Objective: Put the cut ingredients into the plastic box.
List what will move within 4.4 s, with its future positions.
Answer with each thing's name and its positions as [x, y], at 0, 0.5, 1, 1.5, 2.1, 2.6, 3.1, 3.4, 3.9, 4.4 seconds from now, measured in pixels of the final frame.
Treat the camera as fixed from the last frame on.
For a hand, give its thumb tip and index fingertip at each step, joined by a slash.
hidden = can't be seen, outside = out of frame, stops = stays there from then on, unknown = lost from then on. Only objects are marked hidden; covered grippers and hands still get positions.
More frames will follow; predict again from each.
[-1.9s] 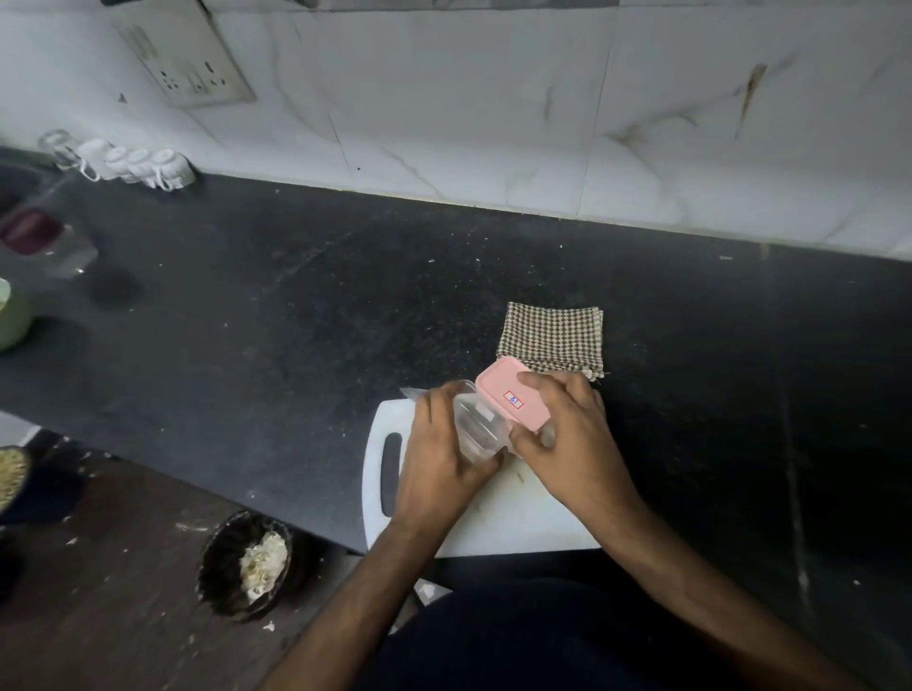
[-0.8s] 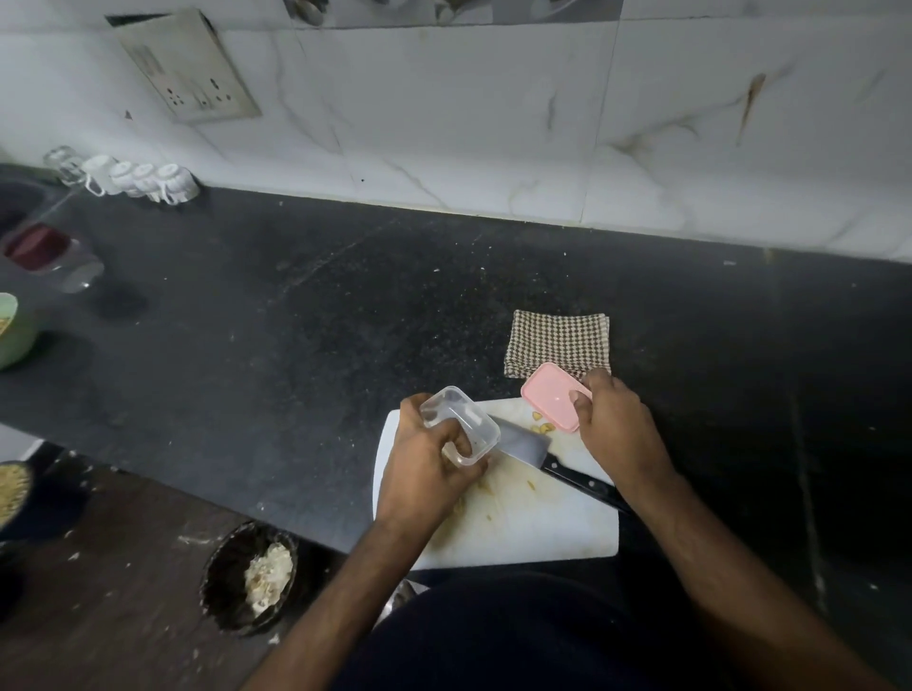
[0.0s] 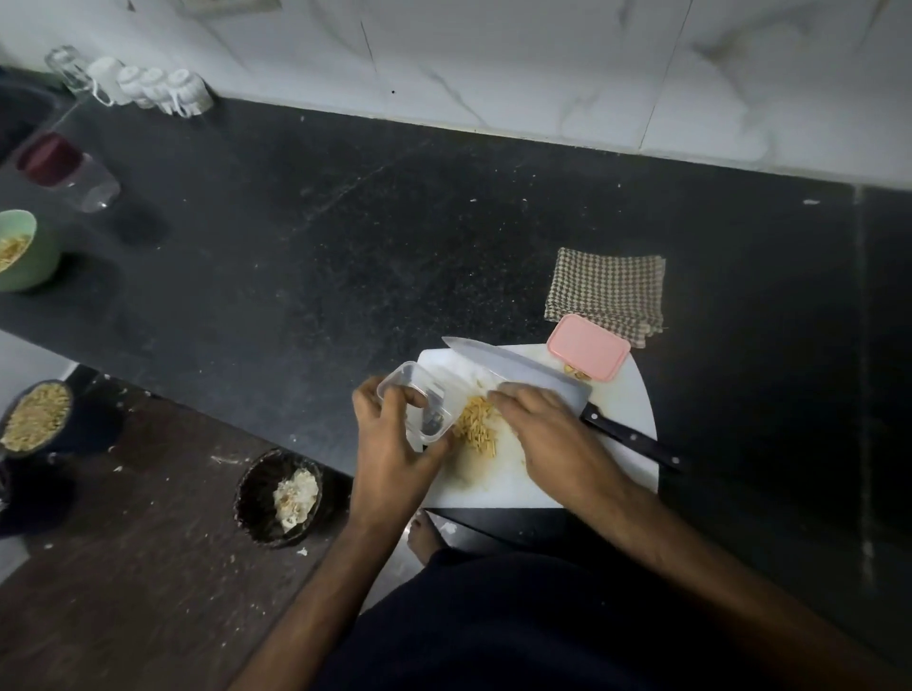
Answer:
small clear plastic box: [416, 403] [406, 377] [412, 366] [426, 363] [458, 390] [464, 400] [461, 404] [437, 396] [415, 396] [423, 392]
pile of chopped yellow ginger: [476, 425] [461, 439] [477, 428] [494, 417] [500, 428] [478, 407] [461, 409] [435, 402] [418, 402] [425, 398]
left hand: [454, 434]/[426, 405] [440, 406]/[415, 378] [431, 403]/[418, 373] [441, 396]/[421, 337] [484, 422]/[420, 340] [496, 432]/[445, 338] [486, 433]/[431, 348] [461, 425]/[414, 358] [443, 423]/[384, 359] [451, 421]/[392, 355]
right hand: [542, 430]/[492, 388] [456, 452]/[448, 408] [454, 437]/[448, 410] [513, 415]/[501, 396] [517, 429]/[498, 422] [482, 389]/[464, 371] [536, 402]/[521, 394] [533, 438]/[501, 415] [492, 426]/[475, 409] [477, 456]/[456, 426]

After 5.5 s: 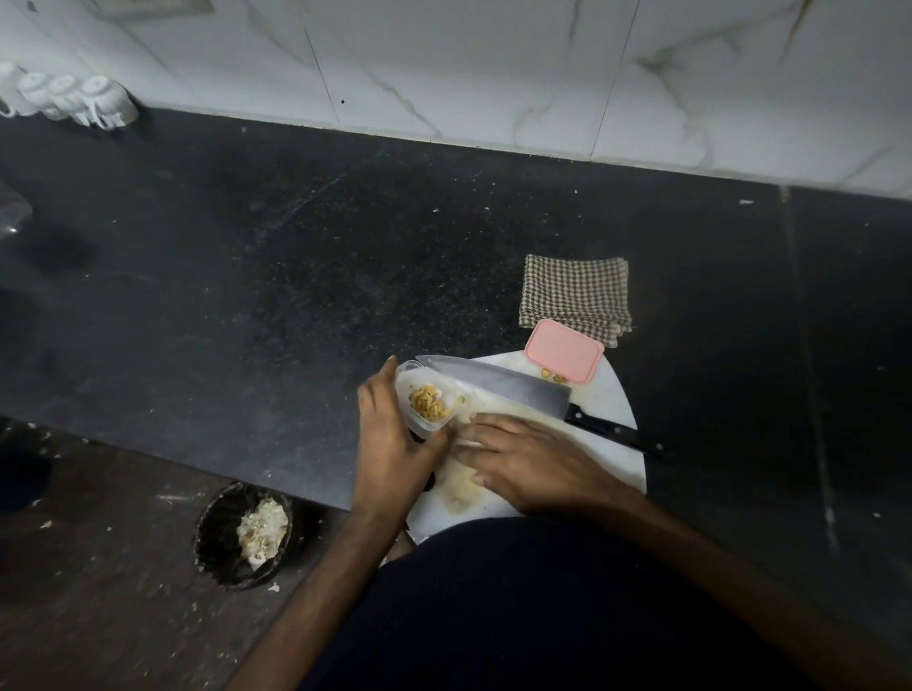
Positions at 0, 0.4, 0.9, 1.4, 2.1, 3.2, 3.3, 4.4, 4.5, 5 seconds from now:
small clear plastic box: [426, 398] [434, 402] [449, 413] [459, 414] [458, 410] [437, 412] [445, 418] [471, 424] [475, 424] [462, 429]
pile of chopped yellow ginger: [426, 402] [435, 407] [451, 418] [463, 419] [461, 418] [442, 416] [448, 422] [475, 429] [480, 428] [467, 434]
left hand: [456, 422]/[394, 359] [461, 428]/[404, 362] [476, 441]/[417, 372] [485, 437]/[433, 369] [481, 439]/[434, 368] [465, 437]/[408, 372] [473, 444]/[416, 377] [492, 454]/[444, 381] [497, 454]/[451, 382] [483, 459]/[442, 382]
right hand: [476, 470]/[452, 448] [519, 451]/[500, 438] [526, 445]/[512, 442] [483, 410]/[453, 396] [500, 416]/[492, 413] [550, 456]/[514, 447] [547, 449]/[514, 433] [510, 415]/[504, 395] [511, 402]/[502, 385] [509, 468]/[515, 473]

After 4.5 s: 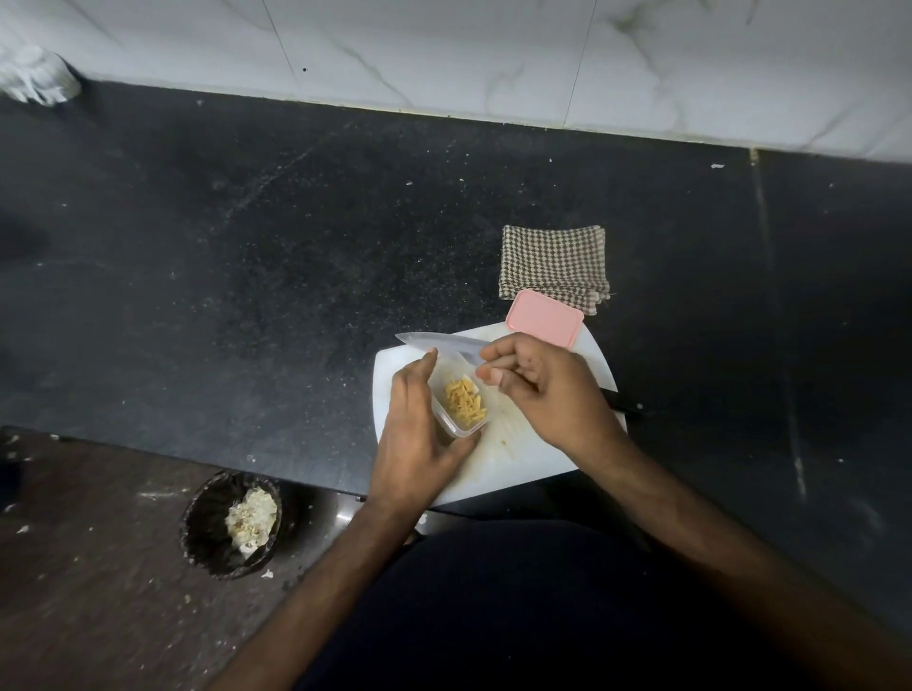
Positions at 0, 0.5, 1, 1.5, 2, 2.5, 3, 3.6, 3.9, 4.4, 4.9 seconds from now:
small clear plastic box: [459, 396] [446, 402] [459, 415] [497, 388] [513, 357] [499, 349] [516, 363] [517, 356] [517, 365] [508, 363] [516, 358]
pink plastic lid: [544, 319] [544, 319] [544, 319] [544, 319] [546, 320] [543, 287] [529, 337] [536, 321] [519, 346] stops
pile of chopped yellow ginger: [465, 400] [452, 406] [463, 419] [499, 393] [514, 361] [501, 353] [520, 369] [518, 360] hidden hidden hidden
left hand: [482, 424]/[433, 356] [469, 430]/[424, 356] [478, 447]/[435, 368] [522, 422]/[480, 349] [544, 387]/[495, 309] [525, 382]/[478, 301] [546, 384]/[493, 297] [542, 382]/[489, 293] [548, 384]/[496, 291] [547, 385]/[513, 323] [533, 344]/[497, 300]
right hand: [494, 372]/[485, 356] [495, 437]/[501, 442] [501, 402]/[476, 388] [535, 376]/[525, 361] [562, 345]/[557, 298] [552, 324]/[556, 296] [556, 337]/[560, 309] [572, 325]/[552, 324] [552, 343]/[534, 332] [545, 343]/[533, 362] [549, 337]/[549, 349]

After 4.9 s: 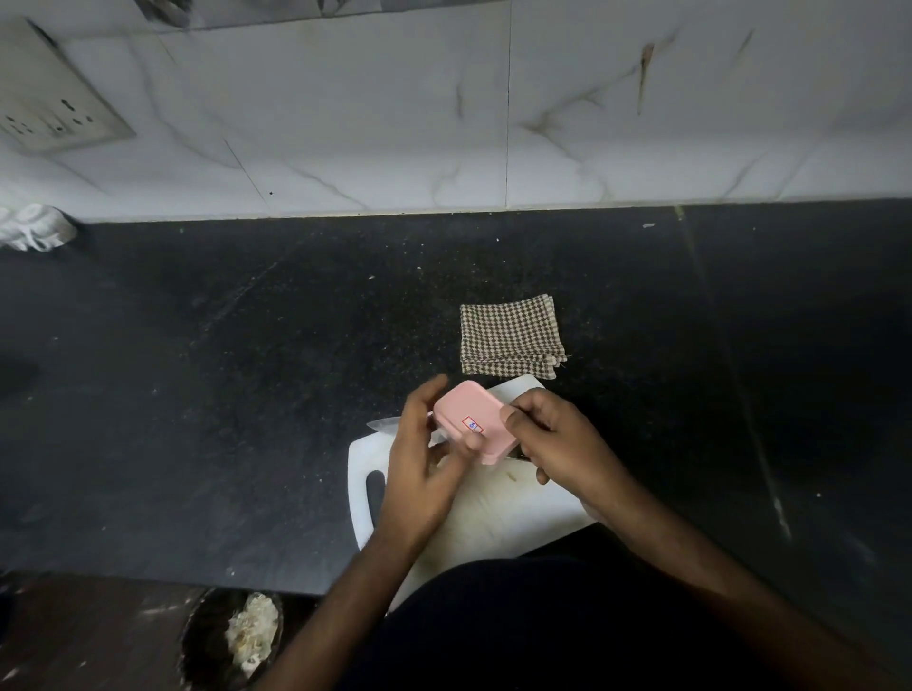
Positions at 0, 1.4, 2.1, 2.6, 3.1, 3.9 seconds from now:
small clear plastic box: [473, 437] [493, 457] [507, 433] [513, 436] [529, 416] [602, 398]
pink plastic lid: [476, 422] [493, 454] [508, 413] [513, 416] [531, 396] [606, 380]
left hand: [481, 426]/[448, 384] [455, 396]/[478, 412] [487, 417]/[505, 417] [482, 382]/[503, 414] [512, 418]/[509, 378] [585, 407]/[583, 348]
right hand: [504, 411]/[506, 422] [509, 403]/[497, 418] [523, 402]/[515, 396] [497, 458]/[498, 387] [520, 427]/[526, 388] [617, 390]/[623, 361]

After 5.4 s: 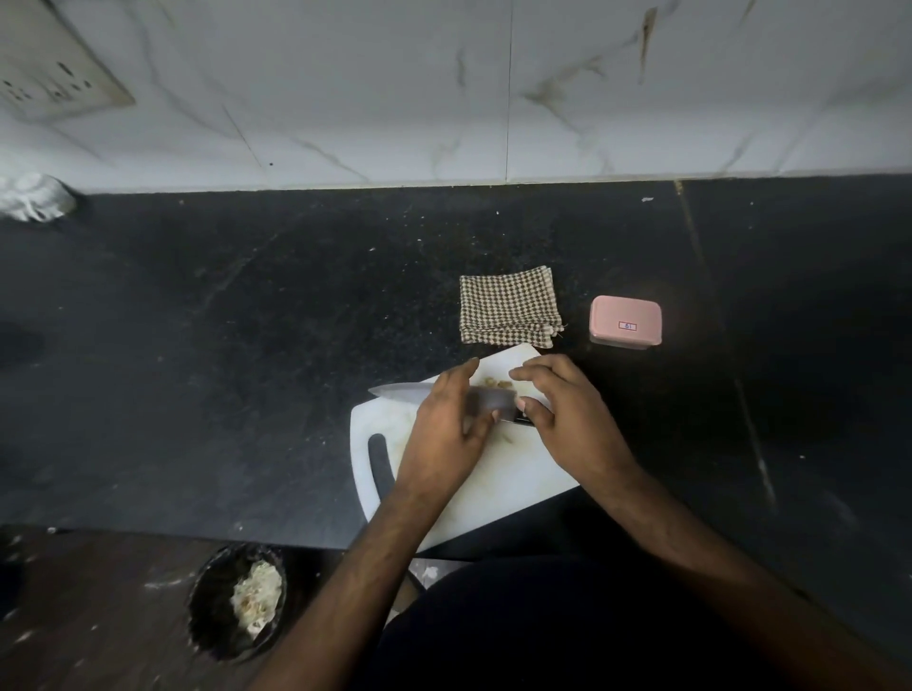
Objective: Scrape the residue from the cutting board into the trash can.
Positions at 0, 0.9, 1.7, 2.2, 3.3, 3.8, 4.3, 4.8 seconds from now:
black-handled kitchen knife: [490, 403] [507, 397] [621, 316] [584, 337] [503, 366] [442, 389] [211, 498] outside
white cutting board: [479, 450] [479, 450] [479, 450] [479, 450] [478, 456] [427, 485] [259, 562] outside
small ginger peel scraps: [497, 383] hidden hidden hidden [490, 394] [439, 408] [260, 464] [39, 636]
left hand: [494, 409]/[475, 359] [473, 393]/[482, 365] [574, 334]/[576, 298] [535, 344]/[546, 300] [381, 429]/[333, 463] [307, 481]/[328, 502] [125, 611]/[165, 622] outside
right hand: [524, 402]/[513, 372] [544, 415]/[537, 388] [648, 350]/[645, 322] [588, 377]/[596, 361] [531, 403]/[540, 386] [485, 417]/[489, 401] [301, 487]/[306, 477] [90, 639]/[87, 625]

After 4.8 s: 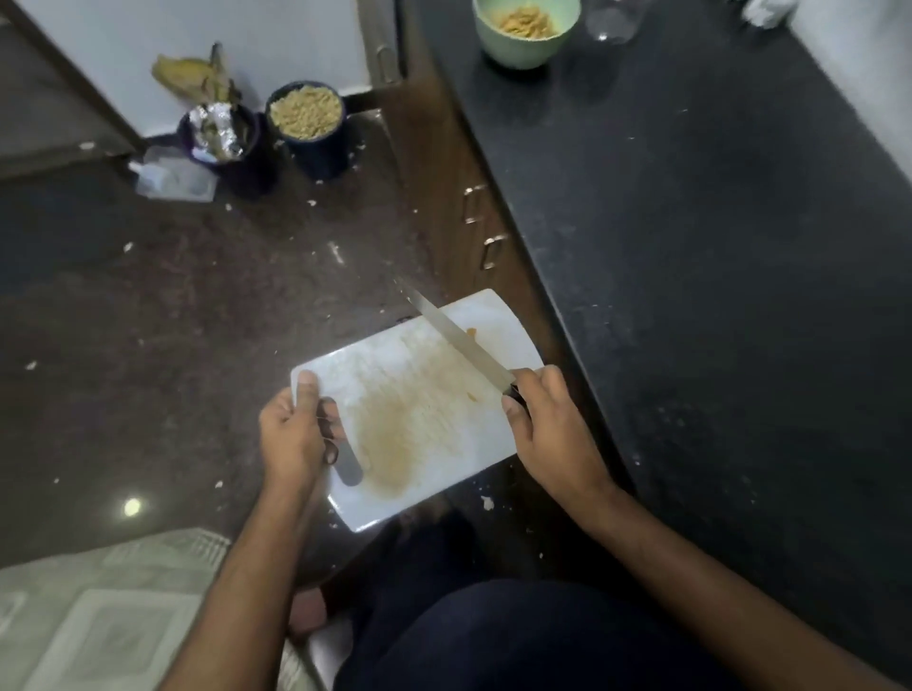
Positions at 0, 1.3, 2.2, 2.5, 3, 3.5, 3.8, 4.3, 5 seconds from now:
black-handled kitchen knife: [480, 360] [400, 388] [406, 347] [405, 372] [390, 378] [397, 363] [379, 387] [388, 374] [432, 342]
white cutting board: [418, 407] [383, 416] [376, 395] [374, 390] [370, 383] [370, 386] [358, 383] [351, 391] [340, 401]
small ginger peel scraps: [472, 335] [375, 360] hidden hidden hidden hidden hidden hidden hidden
left hand: [307, 372]/[327, 399] [308, 415]/[326, 429] [318, 386]/[328, 394] [315, 385]/[327, 391] [320, 366]/[329, 374] [316, 364]/[332, 389] [296, 370]/[313, 387] [285, 379]/[304, 394] [227, 405]/[261, 408]
right hand: [511, 397]/[511, 381] [434, 411]/[432, 405] [432, 372]/[431, 363] [438, 396]/[436, 388] [427, 393]/[425, 388] [425, 383]/[425, 381] [421, 406]/[420, 406] [434, 397]/[436, 401] [464, 373]/[466, 372]

